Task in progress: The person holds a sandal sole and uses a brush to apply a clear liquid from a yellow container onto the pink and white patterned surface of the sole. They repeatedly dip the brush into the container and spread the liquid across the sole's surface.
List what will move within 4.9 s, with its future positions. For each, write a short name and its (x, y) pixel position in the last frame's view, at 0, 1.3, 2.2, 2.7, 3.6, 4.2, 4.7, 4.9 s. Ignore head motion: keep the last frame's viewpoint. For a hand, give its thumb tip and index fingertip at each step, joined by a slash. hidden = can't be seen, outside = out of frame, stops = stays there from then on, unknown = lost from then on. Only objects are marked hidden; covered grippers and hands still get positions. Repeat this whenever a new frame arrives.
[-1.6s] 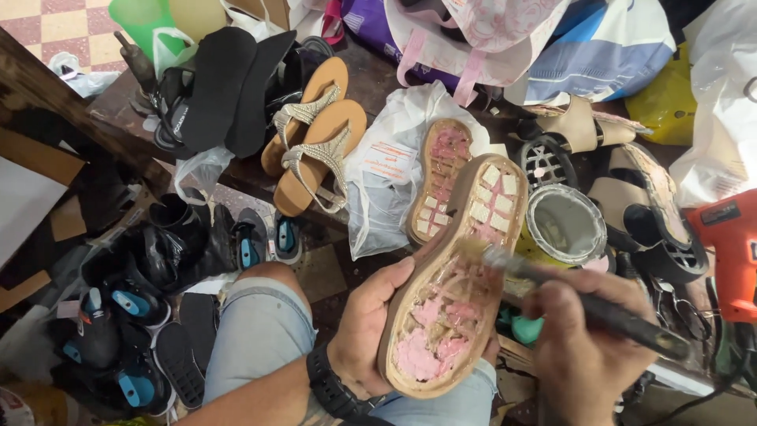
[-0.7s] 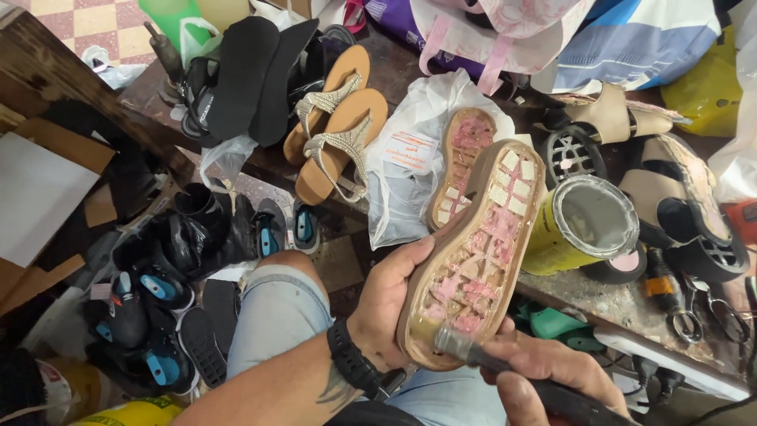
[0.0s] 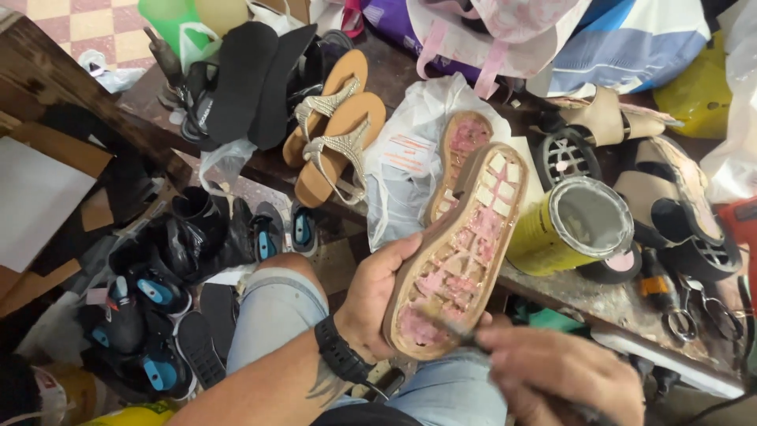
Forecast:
tan sandal sole with pink and white grid: (461, 254) (427, 258) (462, 242) (469, 241) (472, 253) (468, 256) (468, 249) (462, 254)
black-handled glue brush: (497, 351) (675, 223) (625, 264) (526, 325) (524, 298) (515, 287) (515, 293) (516, 309)
left hand: (419, 237)/(470, 245) (382, 250)/(422, 227) (411, 222)/(473, 224) (418, 226)/(472, 230) (426, 237)/(470, 245) (427, 240)/(474, 262) (421, 236)/(467, 245) (415, 234)/(465, 238)
right hand: (512, 355)/(505, 345) (711, 232)/(696, 219) (654, 221)/(644, 249) (499, 308)/(507, 306) (492, 330)/(493, 263) (492, 320)/(470, 276) (466, 297)/(502, 275) (492, 300)/(528, 303)

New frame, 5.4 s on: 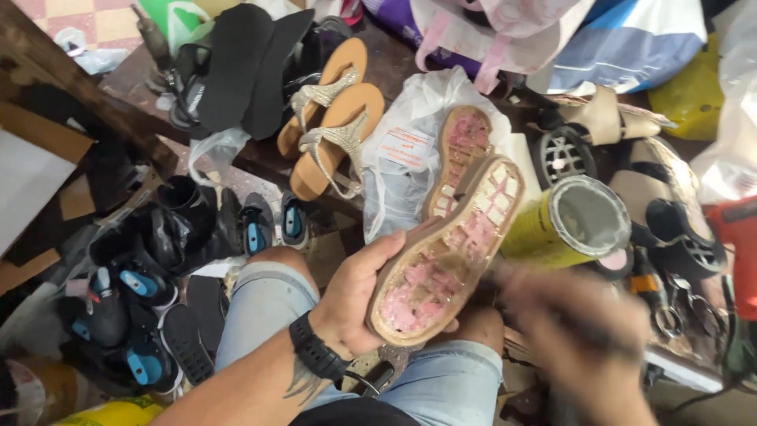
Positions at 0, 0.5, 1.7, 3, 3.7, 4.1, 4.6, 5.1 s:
tan sandal sole with pink and white grid: (451, 252) (452, 253) (452, 252) (356, 189) (355, 255) (431, 240) (470, 240) (481, 252)
black-handled glue brush: (556, 310) (546, 311) (531, 290) (581, 209) (675, 220) (677, 211) (682, 241) (582, 280)
left hand: (404, 234)/(457, 234) (405, 232)/(462, 242) (407, 229)/(456, 239) (394, 219)/(344, 144) (297, 260)/(319, 254) (379, 234)/(421, 206) (411, 228)/(454, 203) (424, 233)/(474, 213)
right hand: (500, 314)/(501, 298) (506, 281)/(524, 275) (495, 317)/(474, 230) (576, 216)/(563, 212) (705, 218)/(699, 230) (680, 218)/(686, 213) (699, 242)/(693, 257) (559, 271)/(580, 264)

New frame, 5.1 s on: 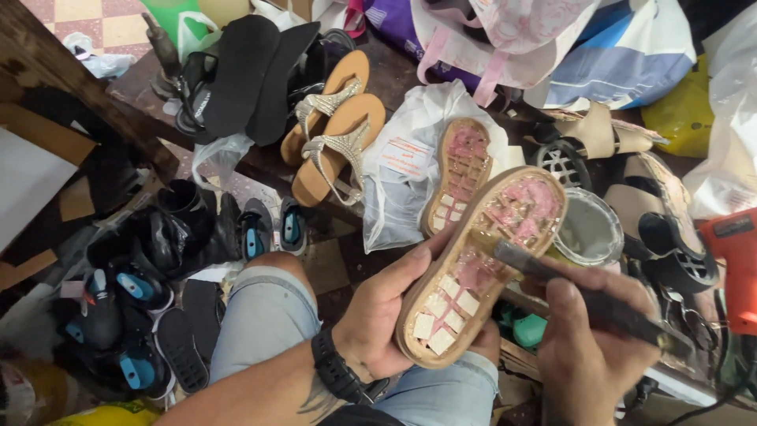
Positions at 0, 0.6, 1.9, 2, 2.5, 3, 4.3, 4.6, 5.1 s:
tan sandal sole with pink and white grid: (481, 265) (480, 259) (460, 267) (461, 268) (453, 269) (453, 271) (409, 159) (412, 158) (406, 165)
black-handled glue brush: (580, 296) (549, 357) (559, 313) (541, 313) (562, 263) (543, 295) hidden (524, 324) (495, 192)
left hand: (427, 245)/(475, 227) (430, 239)/(467, 219) (412, 248)/(451, 227) (412, 248)/(453, 229) (408, 248)/(455, 227) (402, 259)/(441, 233) (382, 154)/(407, 137) (382, 145)/(412, 138) (381, 156)/(392, 144)
right hand: (558, 286)/(578, 280) (520, 350)/(563, 337) (530, 314)/(567, 289) (500, 323)/(530, 296) (498, 292)/(513, 257) (505, 301)/(540, 273) unknown

